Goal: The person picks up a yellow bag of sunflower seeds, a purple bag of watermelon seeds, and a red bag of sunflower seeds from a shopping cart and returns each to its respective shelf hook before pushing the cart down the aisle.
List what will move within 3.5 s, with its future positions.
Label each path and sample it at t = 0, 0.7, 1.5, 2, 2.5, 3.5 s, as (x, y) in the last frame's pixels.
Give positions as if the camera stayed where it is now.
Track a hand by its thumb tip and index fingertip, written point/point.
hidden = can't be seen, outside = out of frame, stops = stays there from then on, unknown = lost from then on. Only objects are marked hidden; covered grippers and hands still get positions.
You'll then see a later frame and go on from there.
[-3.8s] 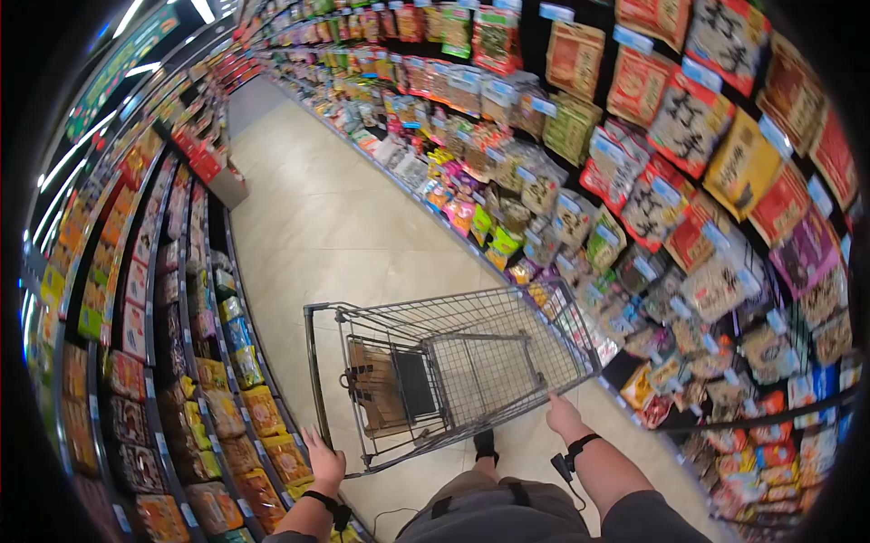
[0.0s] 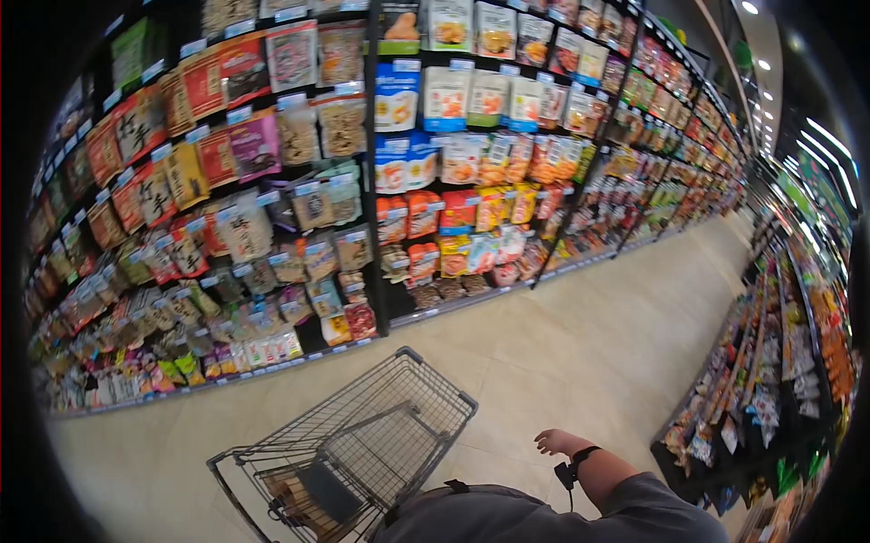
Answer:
gray wire shopping cart: hidden (325, 427) (326, 406) (354, 399) (357, 391) (356, 381)

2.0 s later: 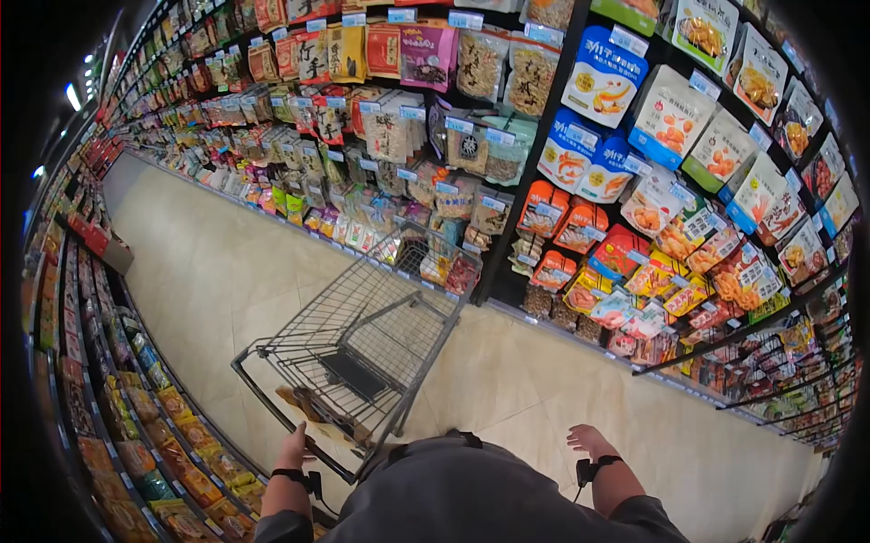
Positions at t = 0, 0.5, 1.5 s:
left hand: (303, 424)/(311, 441) (311, 429)/(317, 442) (321, 420)/(327, 435)
right hand: (573, 430)/(568, 431) (579, 444)/(575, 446) (582, 481)/(577, 481)

